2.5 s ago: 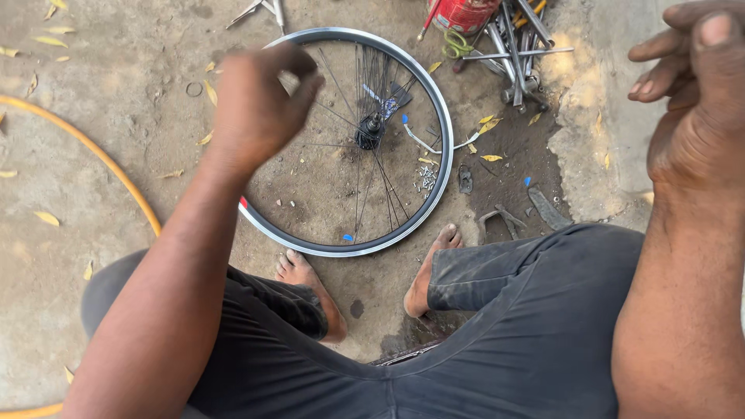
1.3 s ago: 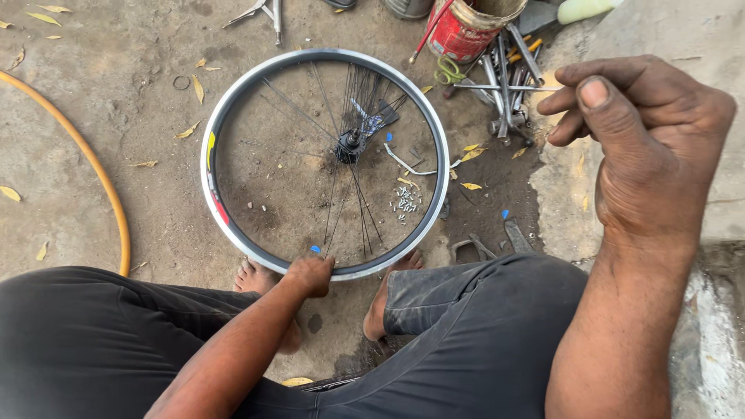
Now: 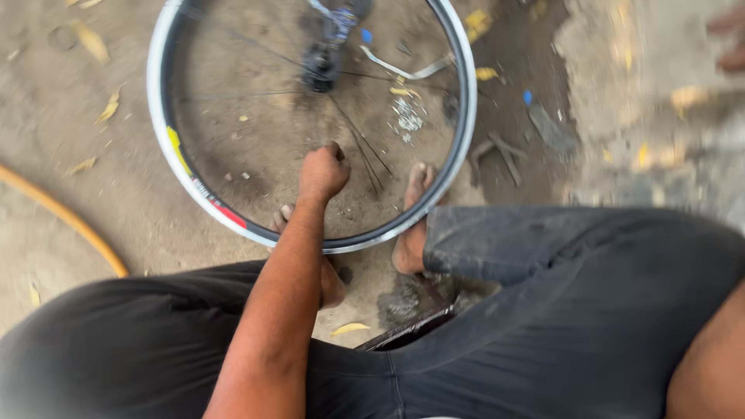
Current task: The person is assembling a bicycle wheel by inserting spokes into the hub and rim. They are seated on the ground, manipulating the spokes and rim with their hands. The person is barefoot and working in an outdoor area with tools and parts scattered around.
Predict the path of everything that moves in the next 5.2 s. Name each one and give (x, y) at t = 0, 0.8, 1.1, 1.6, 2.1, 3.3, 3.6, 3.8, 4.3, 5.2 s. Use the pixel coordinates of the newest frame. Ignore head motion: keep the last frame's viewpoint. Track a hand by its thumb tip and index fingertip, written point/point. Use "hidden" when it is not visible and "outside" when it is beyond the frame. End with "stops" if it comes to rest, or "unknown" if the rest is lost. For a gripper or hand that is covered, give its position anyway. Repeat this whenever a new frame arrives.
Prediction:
black wheel hub with spokes: (319, 68) (328, 94) (200, 170) (173, 146) (254, 120) (281, 100) (274, 84) (288, 82) (320, 80) (245, 60)
left hand: (341, 160)/(339, 157) (339, 183)/(336, 176) (298, 131)/(293, 125) (238, 103)/(248, 77) (253, 113)/(259, 92) (263, 109)/(269, 97) (264, 89)/(271, 60) (263, 80)/(265, 73) (319, 129)/(315, 122) (288, 133)/(286, 126)
right hand: (644, 76)/(640, 67) (546, 173)/(549, 160) (457, 149)/(458, 125) (414, 138)/(423, 119) (402, 138)/(405, 118) (400, 134)/(405, 115) (401, 135)/(402, 117) (403, 133)/(403, 115) (370, 125)/(374, 105) (340, 89)/(353, 39)

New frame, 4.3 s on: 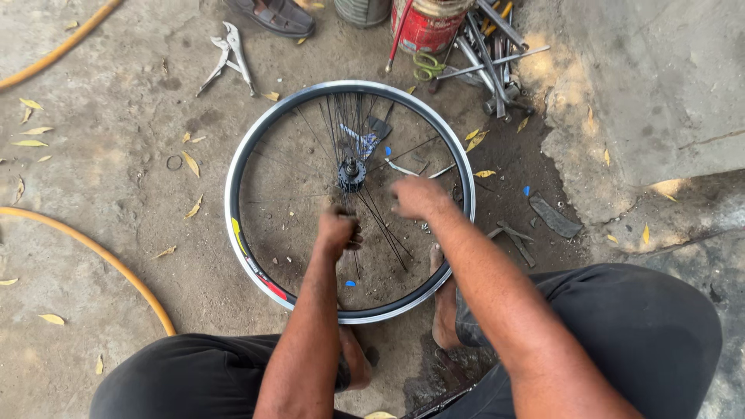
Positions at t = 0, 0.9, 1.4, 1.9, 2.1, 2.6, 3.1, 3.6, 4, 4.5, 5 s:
black wheel hub with spokes: (352, 175) (340, 181) (339, 179) (345, 175) (345, 177) (344, 180) (343, 183) (343, 181) (342, 183) stops
left hand: (353, 219)/(350, 215) (328, 224)/(327, 219) (298, 210)/(307, 200) (336, 214)/(333, 202) (350, 227)/(352, 220) (357, 226)/(351, 234) (357, 227)/(356, 237) (355, 225)/(355, 237) (356, 224)/(357, 235) (362, 230)/(355, 235) (360, 236)/(354, 241)
right hand: (394, 214)/(396, 200) (370, 190)/(380, 154) (377, 200)/(384, 189) (364, 224)/(365, 222) (354, 237)/(356, 230) (355, 244)/(363, 237) (363, 242)/(374, 248) (357, 246)/(365, 248) (355, 248)/(362, 252) (449, 207)/(465, 199) (449, 205)/(462, 214)

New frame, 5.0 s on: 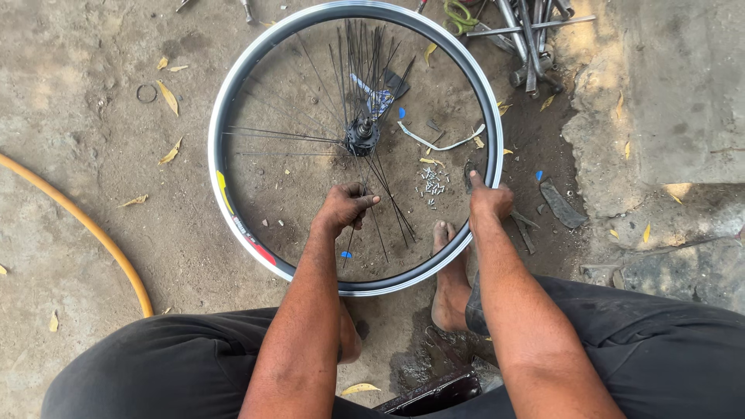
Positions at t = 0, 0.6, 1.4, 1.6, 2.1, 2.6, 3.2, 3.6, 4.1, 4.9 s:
black and silver bicycle rim: (355, 148) (300, 149) (386, 168) (399, 163) (396, 166) (363, 155) (372, 187) (377, 187) (393, 185) (346, 203)
black wheel hub with spokes: (361, 136) (364, 126) (366, 132) (368, 132) (367, 131) (369, 130) (358, 139) (354, 146) (357, 144) (361, 118)
left hand: (379, 198)/(371, 203) (385, 193)/(377, 196) (392, 204)/(380, 204) (392, 206)/(379, 206) (391, 206)/(378, 205) (396, 206)/(380, 204) (392, 208)/(378, 206) (391, 209)/(378, 208) (392, 207)/(379, 206) (391, 202)/(382, 200)
right hand: (472, 177)/(484, 189) (515, 101)/(534, 107) (638, 177)/(655, 200) (667, 185)/(681, 198) (655, 201)/(670, 197) (609, 192)/(638, 164) (628, 206)/(664, 196) (614, 204)/(627, 189) (625, 213)/(641, 193) (585, 324)/(594, 271)

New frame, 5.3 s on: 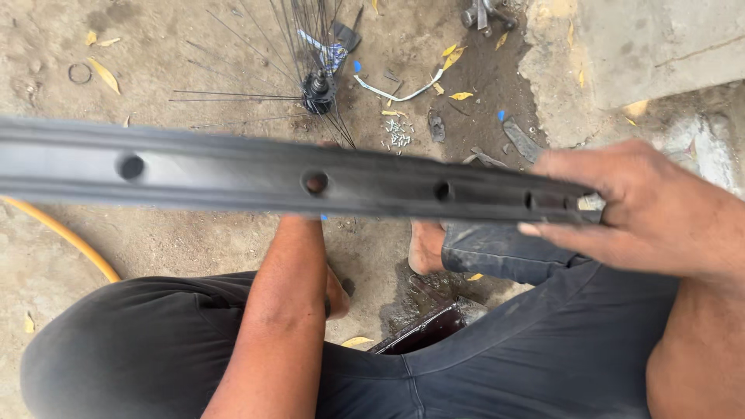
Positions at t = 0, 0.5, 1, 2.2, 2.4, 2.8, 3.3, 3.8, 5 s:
black and silver bicycle rim: (303, 175) (296, 138) (331, 93) (280, 113) (273, 123) (267, 134) (284, 131) (297, 126) (310, 119)
black wheel hub with spokes: (318, 93) (310, 43) (317, 92) stops
left hand: (344, 171)/(337, 170) (346, 171)/(342, 172) (373, 170)/(363, 171) (372, 162)/(356, 171) (370, 164)/(353, 172) (372, 168)/(356, 172) (369, 168)/(354, 175) (375, 164)/(359, 173) (370, 161)/(365, 166)
right hand: (518, 236)/(515, 206) (513, 165)/(533, 154) (592, 55)/(603, 70) outside outside outside outside/(480, 7) (469, 5)/(498, 1) outside/(491, 4)

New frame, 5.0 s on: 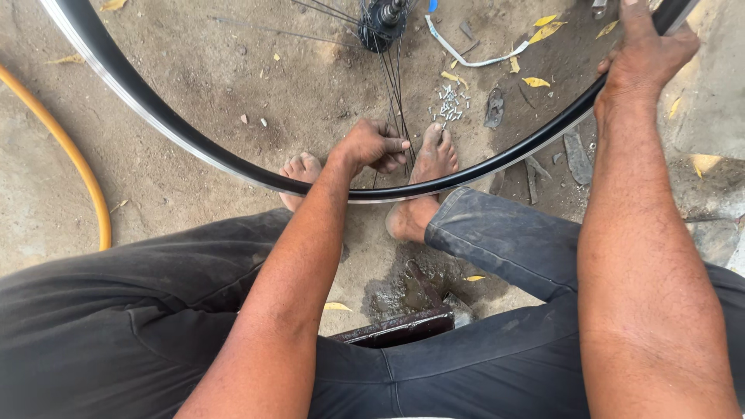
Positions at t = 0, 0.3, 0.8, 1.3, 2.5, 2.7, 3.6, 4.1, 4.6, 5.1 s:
black and silver bicycle rim: (361, 70) (355, 50) (361, 57) (357, 55) (374, 62) (363, 60) (363, 60) (363, 60) (362, 64) (420, 71)
black wheel hub with spokes: (382, 24) (383, 16) (377, 13) (380, 10) (374, 15) (375, 14) (373, 23) (368, 16) stops
left hand: (408, 143)/(399, 144) (410, 137)/(402, 139) (407, 132)/(401, 136) (405, 133)/(399, 137) (396, 141)/(387, 146) (382, 154)/(361, 145) (328, 192)/(332, 178) (290, 120)/(280, 117) (232, 75)/(221, 98) (221, 67)/(219, 78)
right hand: (631, 0)/(646, 20) outside outside outside (513, 28)/(522, 35) (487, 25)/(497, 26) (383, 139)/(384, 143) (383, 135)/(382, 143) stops

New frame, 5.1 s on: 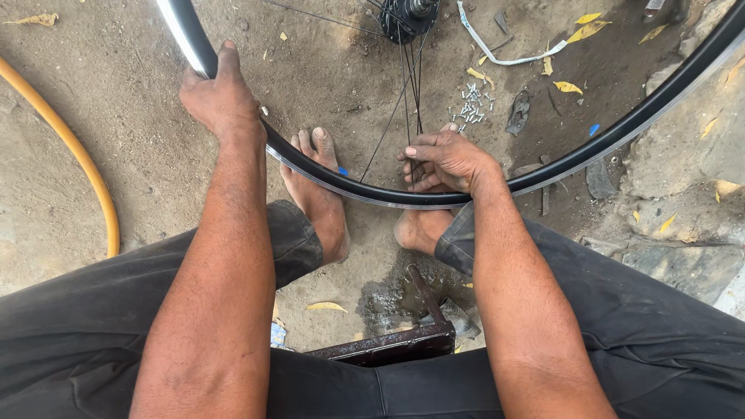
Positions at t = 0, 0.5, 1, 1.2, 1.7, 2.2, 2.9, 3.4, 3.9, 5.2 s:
black and silver bicycle rim: (448, 76) (445, 78) (453, 79) (446, 78) (445, 81) (391, 61) (371, 37) outside outside outside
black wheel hub with spokes: (407, 16) (410, 22) (413, 24) (414, 22) (412, 23) (430, 4) stops
left hand: (227, 50)/(224, 63) (225, 55)/(220, 68) (227, 53)/(223, 64) (229, 42)/(223, 54) (239, 23)/(228, 32) (238, 30)/(218, 32) (214, 11)/outside (242, 28)/(206, 14) (220, 6)/outside (433, 80)/(448, 59)
right hand: (406, 150)/(402, 157) (408, 152)/(406, 158) (408, 156)/(407, 160) (409, 161)/(410, 164) (399, 148)/(403, 151) (472, 122)/(480, 120) (483, 141)/(505, 140) (515, 117)/(539, 109) (484, 93)/(485, 69) (463, 68)/(465, 68)

